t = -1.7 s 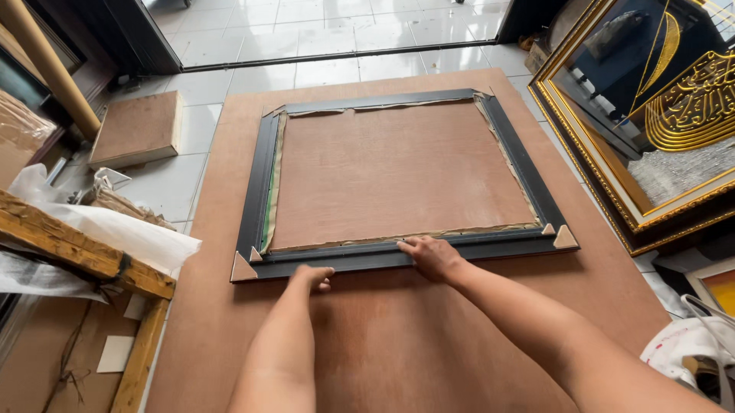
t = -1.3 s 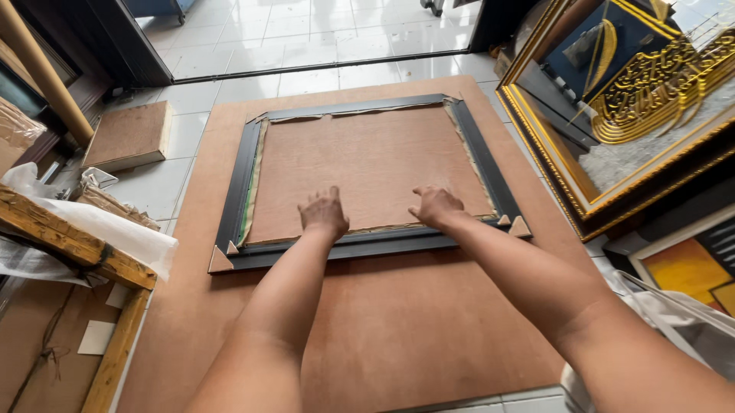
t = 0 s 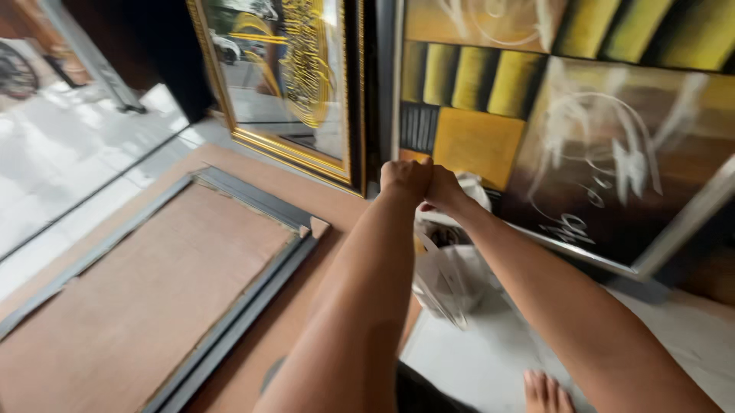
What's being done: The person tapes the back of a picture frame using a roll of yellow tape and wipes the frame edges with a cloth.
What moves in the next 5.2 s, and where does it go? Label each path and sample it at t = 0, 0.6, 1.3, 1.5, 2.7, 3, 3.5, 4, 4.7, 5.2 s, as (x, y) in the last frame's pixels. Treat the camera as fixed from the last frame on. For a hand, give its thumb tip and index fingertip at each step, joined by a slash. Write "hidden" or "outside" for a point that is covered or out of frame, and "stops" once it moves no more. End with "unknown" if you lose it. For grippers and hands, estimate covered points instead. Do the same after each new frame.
yellow tape roll: hidden hidden hidden hidden (424, 249) (426, 247) (439, 234) (419, 218) (404, 236) (404, 234)
white tote bag of supplies: (450, 262) (450, 262) (435, 262) (441, 263) (433, 261) (441, 261) (430, 264) stops
left hand: (420, 174)/(424, 168) (414, 205)/(432, 177) (430, 251)/(435, 236) (420, 270)/(416, 267) (371, 255)/(375, 244) (430, 271)/(427, 267) (433, 237)/(428, 236) (402, 226)/(404, 228) (396, 243)/(400, 234) (395, 253)/(399, 240)
right hand: (422, 185)/(417, 188) (423, 192)/(440, 184) (439, 253)/(444, 259) (448, 270)/(451, 265) (455, 244)/(453, 234) (454, 251)/(455, 235) (440, 226)/(443, 224) (417, 203)/(424, 210) (396, 241)/(399, 218) (398, 251)/(400, 219)

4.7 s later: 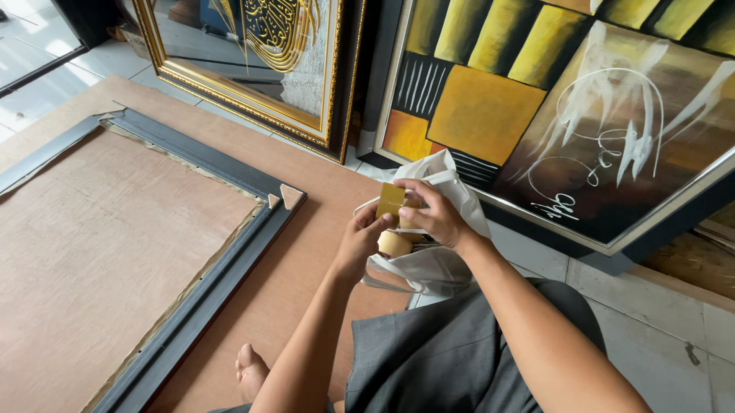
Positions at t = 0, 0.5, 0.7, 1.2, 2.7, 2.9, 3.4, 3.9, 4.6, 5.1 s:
yellow tape roll: (392, 203) (394, 201) (390, 199) (377, 193) (381, 200) (378, 200) (384, 207) (314, 233) (314, 239) (314, 239)
left hand: (397, 212)/(397, 202) (399, 225)/(402, 210) (397, 223)/(398, 211) (394, 222)/(396, 210) (384, 225)/(389, 215) (382, 224)/(387, 214) (392, 223)/(385, 215) (325, 252)/(325, 247) (413, 286)/(415, 279) (363, 220)/(353, 215)
right hand: (394, 210)/(393, 182) (398, 222)/(400, 184) (396, 215)/(396, 189) (393, 210)/(404, 206) (409, 201)/(416, 191) (404, 207)/(404, 195) (404, 196)/(403, 194) (443, 216)/(440, 210) (426, 252)/(434, 252) (392, 228)/(393, 228)

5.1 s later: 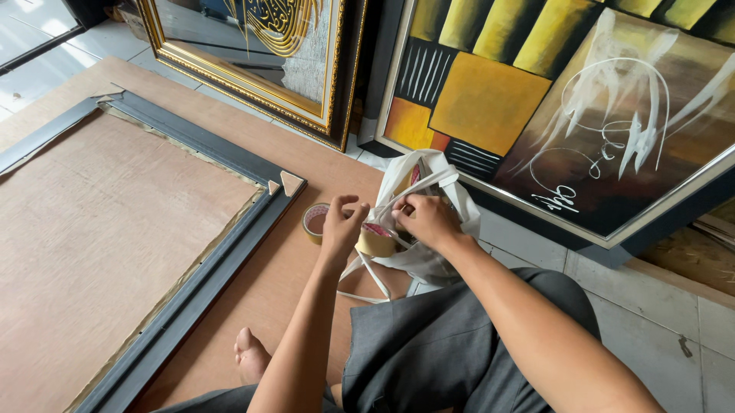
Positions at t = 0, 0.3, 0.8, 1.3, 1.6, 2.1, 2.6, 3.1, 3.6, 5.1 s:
white tote bag of supplies: (425, 224) (424, 221) (413, 220) (413, 220) (413, 220) (413, 220) (413, 220) (418, 219) (417, 224) (410, 227)
left hand: (366, 205)/(356, 199) (364, 208)/(347, 205) (635, 218)/(623, 211) (613, 280)/(624, 250) (637, 264)/(650, 239) (666, 283)/(669, 245) (449, 160)/(439, 172) (401, 281)/(413, 244) (397, 247)/(396, 243) (378, 248)/(375, 240)
right hand: (395, 213)/(396, 213) (404, 207)/(403, 210) (602, 232)/(597, 224) (709, 291)/(706, 287) outside (653, 274)/(651, 288) (459, 185)/(455, 204) (418, 243)/(427, 225) (431, 203)/(443, 202) (414, 237)/(419, 217)

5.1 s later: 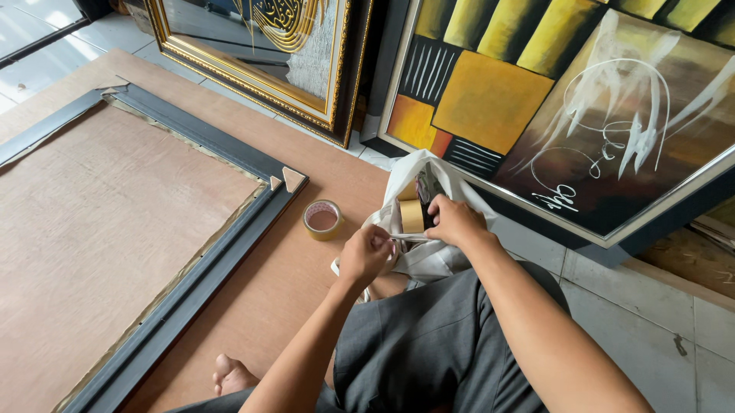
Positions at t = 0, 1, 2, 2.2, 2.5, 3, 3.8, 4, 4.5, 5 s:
gold-framed rose painting with dark back: (94, 235) (94, 235) (94, 235) (84, 257) (83, 258) (36, 218) outside outside outside outside
white tote bag of supplies: (425, 224) (417, 230) (374, 233) stops
left hand: (392, 243)/(388, 236) (362, 222)/(363, 218) (127, 386)/(99, 328) outside/(72, 364) outside/(80, 369) outside outside outside outside outside
right hand: (426, 233)/(431, 215) (415, 217)/(413, 213) (198, 315)/(126, 298) (194, 315)/(135, 297) (189, 315)/(139, 294) (130, 286)/(77, 256) (73, 124)/(43, 64) (119, 79)/(102, 29) (255, 36)/(265, 35) (329, 15)/(337, 13)

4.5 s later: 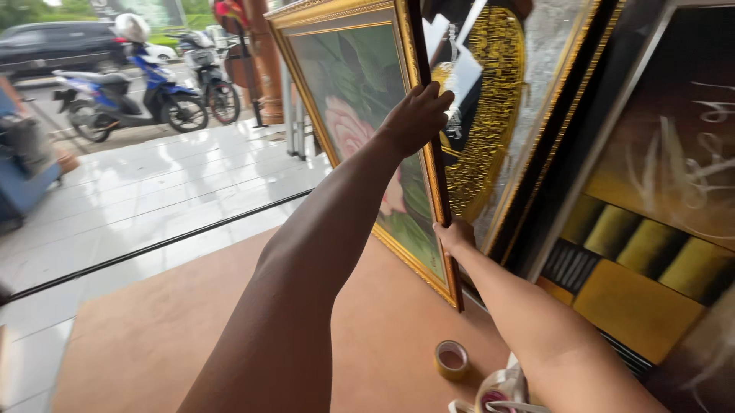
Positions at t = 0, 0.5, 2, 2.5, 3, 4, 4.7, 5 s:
gold-framed rose painting with dark back: (370, 143) (428, 141) (467, 147) (467, 147) (476, 137) (380, 145) (286, 184) (277, 224)
left hand: (432, 114)/(435, 120) (527, 112)/(529, 116) (476, 171)/(432, 152) (510, 139)/(474, 110) (537, 139)/(506, 110) (435, 15)/outside (240, 152)/(202, 127) (177, 225)/(154, 196)
right hand: (434, 225)/(441, 223) (491, 222)/(496, 220) (551, 177)/(586, 173) (548, 160)/(583, 157) (533, 170)/(559, 157) (429, 193)/(432, 170) (338, 256)/(330, 221) (308, 288)/(293, 258)

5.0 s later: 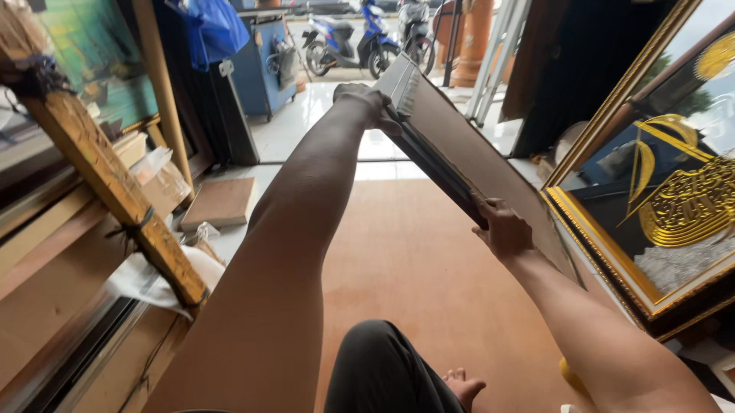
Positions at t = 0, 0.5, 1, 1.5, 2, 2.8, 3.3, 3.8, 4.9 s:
gold-framed rose painting with dark back: (465, 166) (440, 225) (447, 254) (449, 250) (445, 248) (443, 263) stops
yellow tape roll: (568, 372) (568, 372) (568, 372) (568, 372) (568, 372) (568, 372) (568, 372) (584, 368) (455, 308)
left hand: (402, 131)/(392, 105) (328, 229)/(320, 202) (325, 296)/(317, 270) (350, 277)/(351, 240) (434, 269)/(419, 249) (485, 331)/(493, 319) outside/(637, 403) (584, 396)/(580, 384) (454, 328)/(451, 320)
right hand: (475, 231)/(473, 198) (419, 281)/(409, 249) (418, 320)/(407, 296) (435, 316)/(432, 303) (468, 316)/(470, 311) (639, 395)/(646, 396) (652, 410)/(650, 402) (615, 389)/(613, 381) (459, 345)/(464, 329)

